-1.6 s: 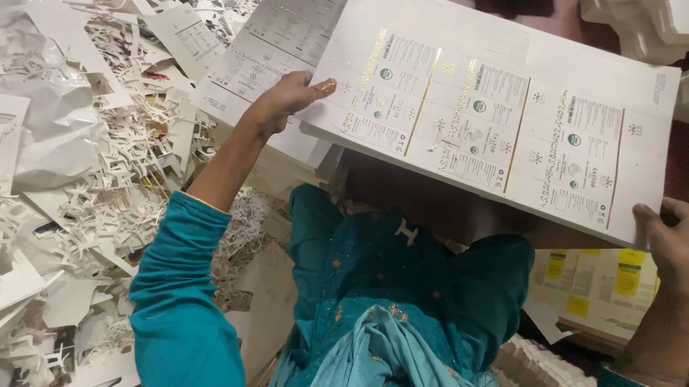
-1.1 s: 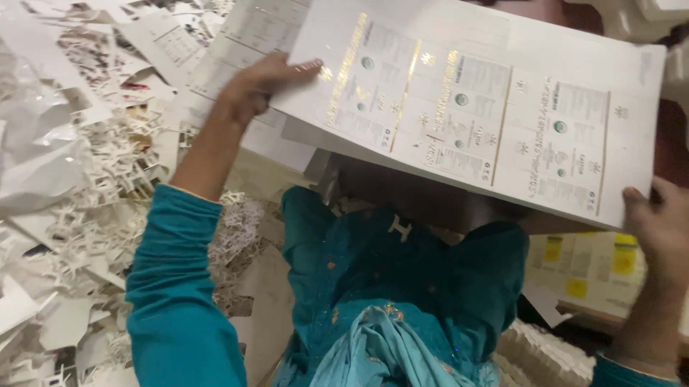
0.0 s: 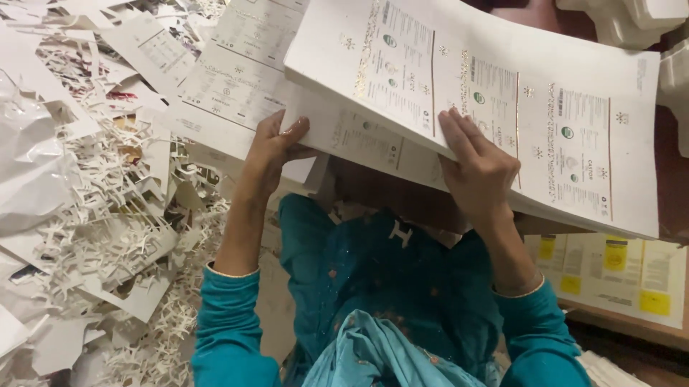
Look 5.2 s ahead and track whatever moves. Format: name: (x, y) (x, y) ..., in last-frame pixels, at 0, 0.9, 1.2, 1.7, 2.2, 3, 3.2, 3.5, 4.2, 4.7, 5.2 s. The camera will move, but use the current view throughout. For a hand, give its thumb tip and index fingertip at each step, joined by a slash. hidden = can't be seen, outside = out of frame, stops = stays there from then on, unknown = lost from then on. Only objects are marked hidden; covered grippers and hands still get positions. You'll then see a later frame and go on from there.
stack of printed die-cut sheets: (479, 102) (468, 107) (468, 96) (490, 76) (446, 114) (431, 135) (439, 135) (435, 128) (439, 131) (435, 136) (433, 135)
left hand: (303, 123)/(309, 118) (338, 41)/(331, 40) (334, 38)/(314, 25) (283, 16)/(266, 2) (333, 51)/(305, 29) (578, 41)/(544, 62) (591, 25)/(556, 55) (611, 11)/(576, 50) (584, 34)/(569, 37) (588, 27)/(561, 54) (590, 11)/(551, 50)
right hand: (443, 142)/(445, 116) (610, 124)/(651, 98) (660, 120)/(649, 125) outside (637, 100)/(624, 107) (615, 56)/(627, 64) (632, 38)/(623, 61) (657, 32)/(629, 72) (661, 23)/(656, 30) (578, 56)/(624, 51) (599, 32)/(604, 59)

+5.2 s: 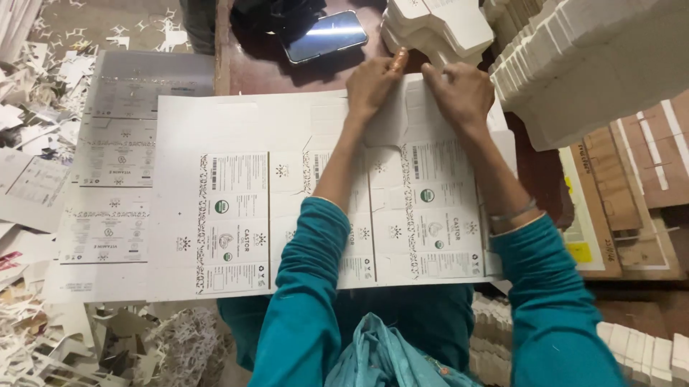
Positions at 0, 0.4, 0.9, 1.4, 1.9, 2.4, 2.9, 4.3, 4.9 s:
stack of printed die-cut sheets: (328, 191) (327, 191) (324, 188) (332, 194) (324, 191) (311, 198) (305, 191) (336, 189) (336, 189)
bundle of white carton blanks: (441, 188) (440, 188) (483, 171) (461, 159) (471, 171) (472, 186) (485, 212) (333, 231) (329, 184)
left hand: (410, 50)/(397, 85) (411, 56)/(397, 83) (400, 36)/(385, 36) (442, 40)/(482, 39) (465, 29)/(524, 89) (473, 89)/(505, 123) (499, 140)/(538, 170) (251, 357)/(301, 303) (258, 202)/(189, 142)
right hand: (422, 68)/(439, 82) (437, 75)/(451, 86) (573, 68)/(581, 52) (554, 74)/(522, 74) (526, 105)/(522, 83) (489, 200)/(487, 180) (457, 195)/(458, 173) (372, 227)/(342, 214) (370, 190)/(358, 145)

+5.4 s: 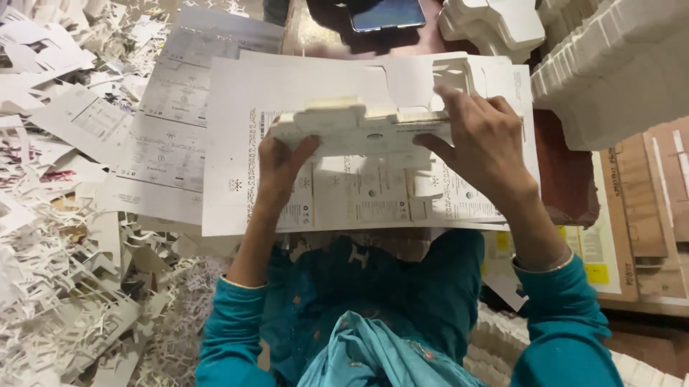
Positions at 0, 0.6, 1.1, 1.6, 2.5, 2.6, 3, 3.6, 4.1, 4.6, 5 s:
stack of printed die-cut sheets: (368, 161) (368, 161) (368, 161) (368, 161) (368, 161) (368, 161) (361, 150) (371, 145) (364, 141) (368, 145) (369, 147)
bundle of white carton blanks: (371, 131) (370, 126) (362, 120) (376, 95) outside outside (508, 7) stops
left hand: (318, 144)/(313, 129) (310, 150)/(290, 112) (309, 147)/(291, 115) (266, 128)/(290, 115) (287, 137)/(292, 123) (286, 137)/(292, 123) (293, 133)/(299, 129) (366, 58)/(350, 48) (394, 39)/(373, 56) (394, 41)/(377, 55) (389, 46)/(374, 58)
right hand: (419, 144)/(447, 93) (426, 163)/(452, 99) (428, 131)/(447, 109) (448, 101)/(459, 92) outside outside (467, 56)/(459, 65) (419, 52)/(414, 66) (431, 40)/(399, 47) (437, 67)/(435, 77) (367, 71)/(390, 89)

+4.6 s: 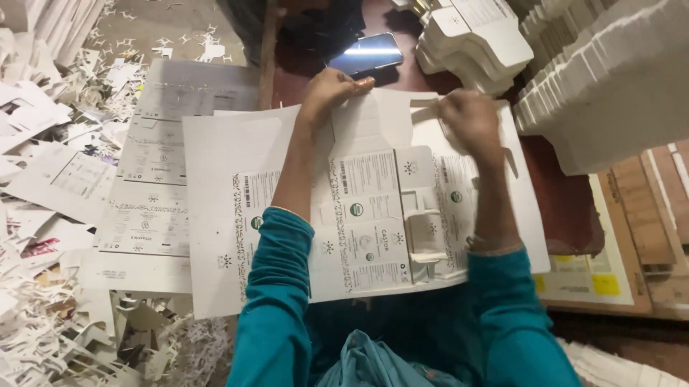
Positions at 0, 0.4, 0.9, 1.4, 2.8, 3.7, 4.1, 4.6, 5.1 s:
stack of printed die-cut sheets: (361, 196) (362, 197) (359, 193) (366, 219) (352, 182) (345, 187) (358, 188) (346, 196) (346, 196)
bundle of white carton blanks: (368, 193) (369, 191) (426, 204) (366, 192) (242, 229) (215, 157) (296, 148) (390, 137) (355, 119)
left hand: (374, 80)/(358, 93) (370, 85)/(356, 96) (365, 79)/(347, 93) (360, 65)/(363, 84) (80, 318)/(111, 303) outside unknown
right hand: (422, 103)/(420, 110) (351, 113)/(376, 125) (482, 152)/(482, 144) (404, 143)/(435, 124) (394, 191)/(416, 198) (322, 258)/(334, 250) (337, 292)/(334, 242) (407, 170)/(387, 154) (380, 212)/(361, 210)

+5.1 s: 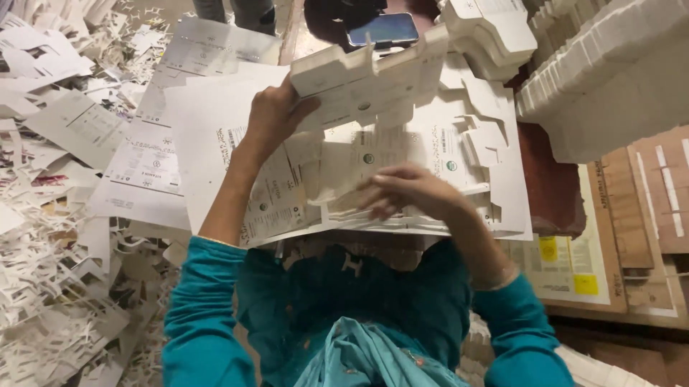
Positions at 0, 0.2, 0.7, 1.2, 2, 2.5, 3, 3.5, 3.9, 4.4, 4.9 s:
bundle of white carton blanks: (368, 86) (369, 91) (366, 82) (367, 110) (375, 99) (378, 95) outside outside outside stops
left hand: (320, 99)/(306, 72) (321, 107)/(308, 91) (333, 109)/(309, 93) (338, 126)/(315, 111) (336, 119)/(301, 116) (338, 113)/(311, 104) outside outside (506, 7)/(481, 27) (258, 46)/(213, 25) (209, 95)/(184, 111)
right hand: (380, 171)/(363, 172) (387, 111)/(415, 57) (366, 61)/(371, 40) (340, 72)/(345, 89) outside/(549, 5) (302, 191)/(287, 166) (411, 141)/(412, 137) (407, 148)/(410, 149) (402, 151)/(406, 147) (408, 138)/(410, 134) (320, 93)/(325, 92)

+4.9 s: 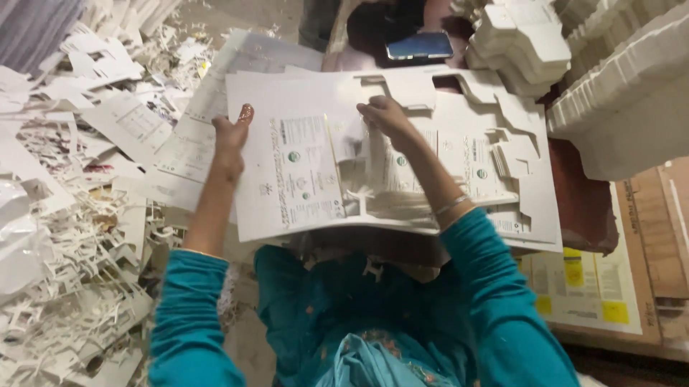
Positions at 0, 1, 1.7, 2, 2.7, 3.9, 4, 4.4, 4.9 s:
stack of printed die-cut sheets: (388, 156) (392, 138) (398, 141) (410, 143) (391, 142) (391, 151) (392, 155) (391, 167) (395, 165)
bundle of white carton blanks: hidden (327, 146) (340, 150) (343, 146) (328, 150) (321, 158) (326, 162) (311, 169) (316, 180)
left hand: (253, 97)/(228, 111) (265, 33)/(252, 59) (300, 52)/(293, 67) (305, 58)/(315, 48) (265, 93)/(269, 65) (237, 96)/(262, 88) (245, 99)/(262, 99) (244, 102)/(236, 102) (243, 106)/(237, 106)
right hand: (356, 101)/(359, 101) (385, 75)/(391, 74) (363, 18)/(359, 52) (361, 29)/(354, 61) (343, 10)/(348, 49) (308, 99)/(334, 91) (317, 98)/(339, 93) (289, 105)/(319, 97) (317, 143)/(344, 118)

